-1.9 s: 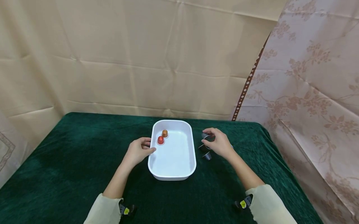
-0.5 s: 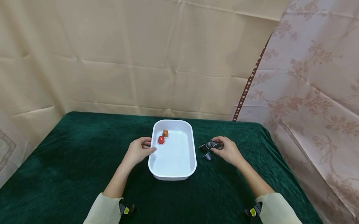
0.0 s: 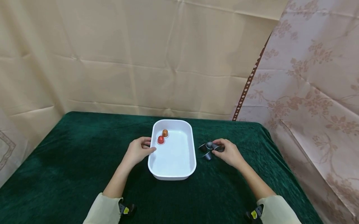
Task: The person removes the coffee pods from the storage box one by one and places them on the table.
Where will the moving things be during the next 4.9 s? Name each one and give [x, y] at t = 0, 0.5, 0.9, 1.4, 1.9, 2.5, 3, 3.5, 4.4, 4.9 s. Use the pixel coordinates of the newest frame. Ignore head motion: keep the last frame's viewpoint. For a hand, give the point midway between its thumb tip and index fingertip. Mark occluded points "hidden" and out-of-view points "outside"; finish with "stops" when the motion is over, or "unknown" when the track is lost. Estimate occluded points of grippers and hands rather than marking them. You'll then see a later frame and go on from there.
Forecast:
dark gray coffee pod: [218, 148] [217, 149] [217, 151] [217, 153] [217, 153] stops

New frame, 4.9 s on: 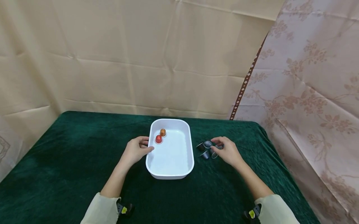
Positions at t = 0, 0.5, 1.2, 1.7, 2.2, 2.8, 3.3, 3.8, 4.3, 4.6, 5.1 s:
right hand: [212, 144] [207, 141] [199, 138] [196, 138] [193, 136] [189, 134] [185, 134] [179, 134] [174, 135] [172, 135] [169, 136]

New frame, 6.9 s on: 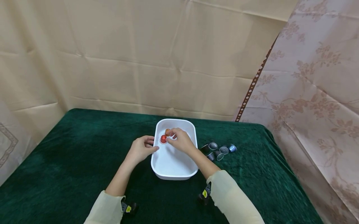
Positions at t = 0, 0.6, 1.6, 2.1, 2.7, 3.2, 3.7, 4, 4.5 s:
red coffee pod: [164, 139] [163, 138] [164, 138] [165, 139] [165, 140] [166, 140] [169, 139] [170, 139] [172, 138]

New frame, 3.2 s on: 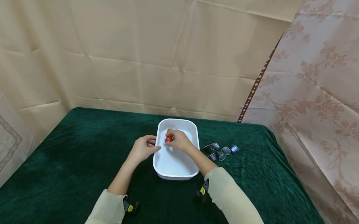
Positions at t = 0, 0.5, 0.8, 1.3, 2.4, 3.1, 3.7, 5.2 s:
red coffee pod: [168, 139] [171, 139] [172, 139] [174, 138] [180, 137] [183, 137] [188, 137] [201, 137]
right hand: [166, 140] [169, 139] [170, 139] [172, 138] [178, 137] [182, 137] [187, 136] [201, 135]

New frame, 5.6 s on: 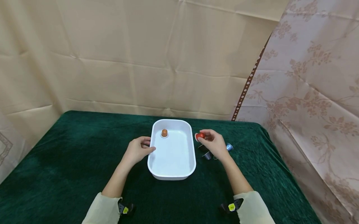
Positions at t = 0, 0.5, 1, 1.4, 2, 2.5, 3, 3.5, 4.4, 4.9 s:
red coffee pod: [200, 136] [204, 137] [210, 137] [213, 138] [219, 140] [226, 141] [231, 142] [234, 144] [238, 147] [237, 148]
right hand: [200, 134] [204, 135] [210, 135] [214, 136] [220, 137] [226, 138] [232, 139] [235, 141] [240, 144] [239, 146]

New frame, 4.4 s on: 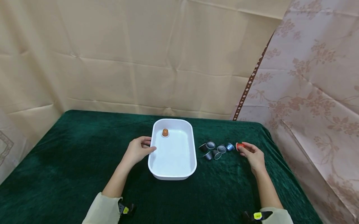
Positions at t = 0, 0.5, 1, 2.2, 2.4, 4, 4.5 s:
right hand: [242, 144] [240, 146] [240, 146] [242, 146] [242, 146] [227, 129] [217, 127]

